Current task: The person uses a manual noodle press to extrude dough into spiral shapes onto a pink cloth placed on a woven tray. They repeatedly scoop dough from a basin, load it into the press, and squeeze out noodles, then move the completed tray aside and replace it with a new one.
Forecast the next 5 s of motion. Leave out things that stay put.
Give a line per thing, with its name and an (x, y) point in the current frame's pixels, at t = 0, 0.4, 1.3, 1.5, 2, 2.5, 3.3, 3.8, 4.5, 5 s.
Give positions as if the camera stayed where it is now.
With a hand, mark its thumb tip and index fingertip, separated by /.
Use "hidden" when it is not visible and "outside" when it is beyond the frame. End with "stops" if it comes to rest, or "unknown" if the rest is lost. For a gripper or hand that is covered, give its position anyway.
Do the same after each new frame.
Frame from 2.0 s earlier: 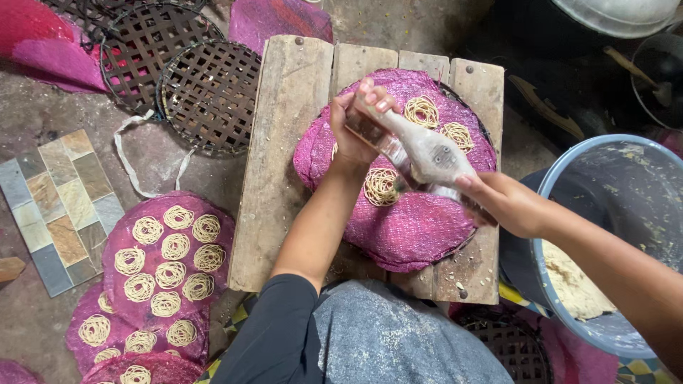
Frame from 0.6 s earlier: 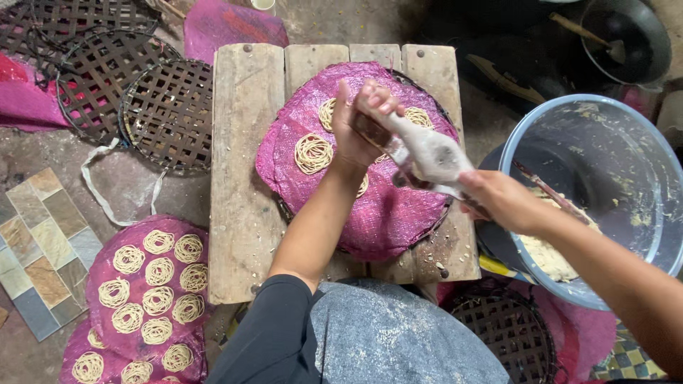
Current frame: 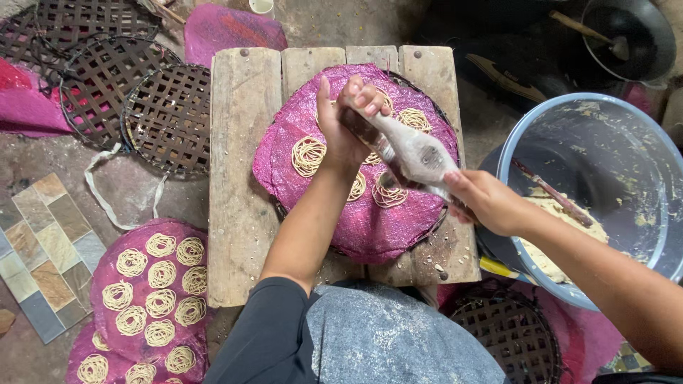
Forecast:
wooden noodle press: (416, 158) (429, 153) (431, 203) (434, 218) (426, 227) (427, 220) (424, 199) (363, 208) (346, 211) (364, 195)
left hand: (322, 79)/(351, 98) (349, 83)/(381, 93) (337, 131)/(381, 132) (346, 140)/(371, 162) (336, 158)/(360, 178) (338, 156)/(360, 174) (365, 196)/(372, 187) (252, 155)/(288, 173) (243, 164)/(272, 179) (281, 161)/(317, 170)
right hand: (451, 173)/(443, 199) (463, 165)/(455, 181) (477, 209)/(470, 249) (473, 231)/(469, 262) (457, 245)/(449, 247) (461, 237)/(453, 232) (454, 223)/(444, 215) (405, 213)/(401, 224) (379, 217)/(382, 217) (399, 202)/(407, 213)

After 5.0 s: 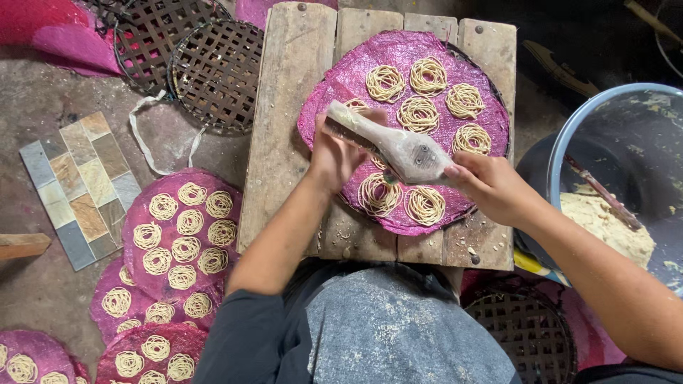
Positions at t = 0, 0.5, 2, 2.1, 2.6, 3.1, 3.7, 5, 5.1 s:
wooden noodle press: (409, 157) (406, 162) (540, 201) (545, 199) (468, 234) (504, 268) (618, 168) (624, 141) (623, 131)
pink cloth with noodle spirals: (404, 131) (404, 131) (404, 123) (410, 119) (434, 115) stops
round woven bamboo tray: (410, 133) (410, 133) (408, 123) (414, 119) (438, 115) stops
wooden dough spatula: (605, 194) (605, 194) (605, 194) (605, 194) (605, 194) (605, 194) hidden (600, 238) (633, 232)
left hand: (329, 112)/(363, 127) (350, 153)/(358, 147) (371, 209)/(361, 198) (396, 209)/(385, 196) (493, 223)/(489, 210) (503, 247)/(501, 246) (587, 200)/(589, 199) (617, 162)/(633, 126) (615, 153)/(635, 113)
right hand: (447, 166)/(450, 181) (438, 175)/(437, 180) (533, 224)/(501, 206) (533, 222)/(501, 205) (510, 264)/(532, 224) (576, 325)/(581, 312) outside (631, 268)/(622, 251) (675, 275)/(662, 257)

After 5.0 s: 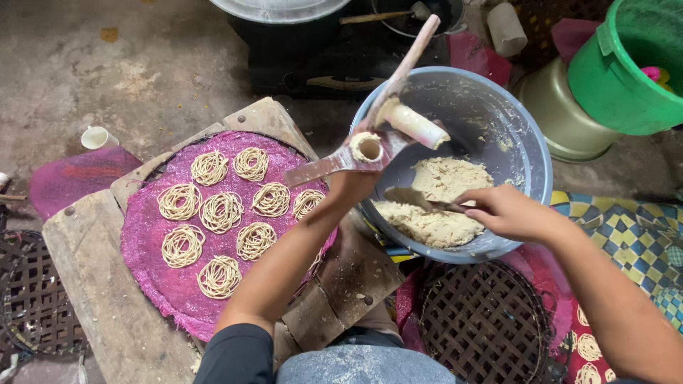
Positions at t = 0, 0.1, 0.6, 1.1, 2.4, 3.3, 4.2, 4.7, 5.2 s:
wooden noodle press: (382, 139) (375, 135) (393, 166) (399, 151) (385, 168) (373, 133) (290, 247) (229, 272) (268, 260)
wooden dough spatula: (438, 204) (445, 192) (451, 176) (466, 181) (443, 184) (407, 161) (393, 178) stops
left hand: (392, 154)/(378, 126) (383, 151)/(369, 119) (400, 195)/(396, 156) (395, 171)/(386, 124) (394, 193)/(382, 137) (373, 149)/(355, 107) (296, 284)/(296, 251) (253, 289)/(246, 253) (113, 273)/(150, 213)
right hand: (468, 215)/(456, 204) (486, 209)/(473, 198) (434, 189)/(429, 183) (451, 186)/(438, 171) (415, 191)/(415, 185) (422, 186)/(415, 163) (327, 212)/(322, 131) (241, 282)/(188, 226) (334, 229)/(325, 268)

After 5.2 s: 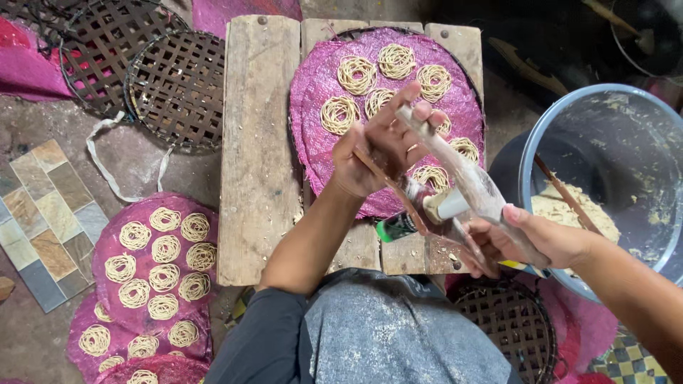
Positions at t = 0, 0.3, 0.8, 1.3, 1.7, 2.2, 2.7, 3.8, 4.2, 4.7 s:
wooden noodle press: (450, 196) (433, 167) (431, 160) (445, 162) (455, 162) (527, 197) (533, 218) (430, 103) stops
pink cloth with noodle spirals: (386, 122) (386, 122) (386, 122) (386, 122) (386, 122) (386, 122) (393, 120) (280, 151) (289, 165) (292, 157)
round woven bamboo tray: (386, 121) (386, 121) (386, 121) (386, 121) (386, 121) (386, 121) (396, 119) (285, 149) (289, 162) (263, 159)
left hand: (352, 122)/(411, 91) (352, 99)/(367, 96) (356, 91)/(371, 94) (371, 101)/(401, 101) (385, 148)/(392, 145) (304, 175)/(297, 152) (304, 150)/(300, 138) (193, 212)/(182, 181) (194, 208)/(186, 188) (209, 208)/(188, 202)
right hand: (505, 207)/(458, 231) (472, 189)/(465, 215) (466, 187)/(457, 212) (479, 186)/(469, 206) (487, 192)/(469, 202) (515, 230)/(494, 218) (501, 253)/(507, 222) (430, 137)/(457, 102) (374, 119)/(374, 107) (365, 107)/(375, 102)

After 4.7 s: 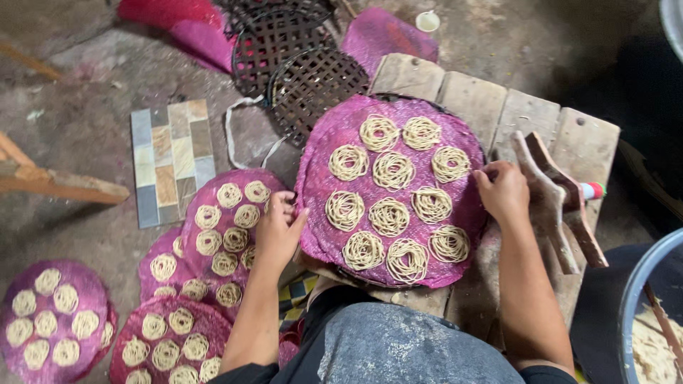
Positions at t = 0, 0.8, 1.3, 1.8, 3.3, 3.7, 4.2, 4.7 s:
pink cloth with noodle spirals: (391, 192) (400, 184) (400, 183) (372, 200) (382, 185) (402, 182) (421, 149) (249, 176)
left hand: (307, 210)/(292, 197) (307, 193)/(301, 192) (301, 185)/(297, 185) (284, 204)/(279, 200) (294, 184)/(295, 191) (312, 185)/(308, 180) (314, 162)/(310, 159) (103, 241)/(98, 236)
right hand: (476, 173)/(488, 171) (487, 168)/(491, 166) (485, 171)/(484, 168) (476, 217)/(487, 202) (464, 147)/(468, 138) (470, 133)/(476, 128) (489, 133)/(491, 129) (318, 150)/(315, 142)

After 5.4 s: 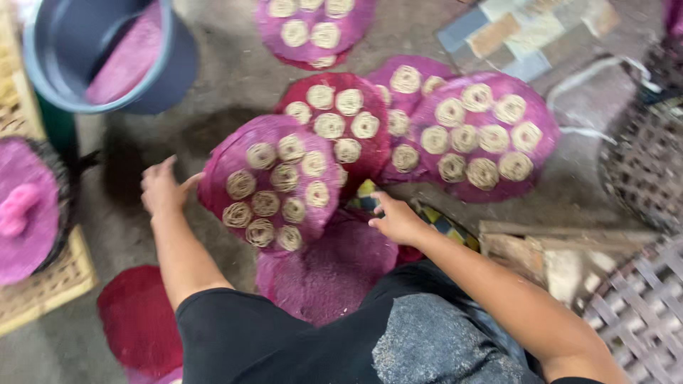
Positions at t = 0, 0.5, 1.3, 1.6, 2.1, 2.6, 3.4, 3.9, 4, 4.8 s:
left hand: (208, 167)/(177, 149) (429, 232)/(439, 219) (633, 309)/(675, 310) outside outside outside outside (569, 368)/(611, 374) (569, 377)/outside outside
right hand: (360, 217)/(360, 190) (538, 366)/(541, 337) outside outside outside outside outside outside outside outside

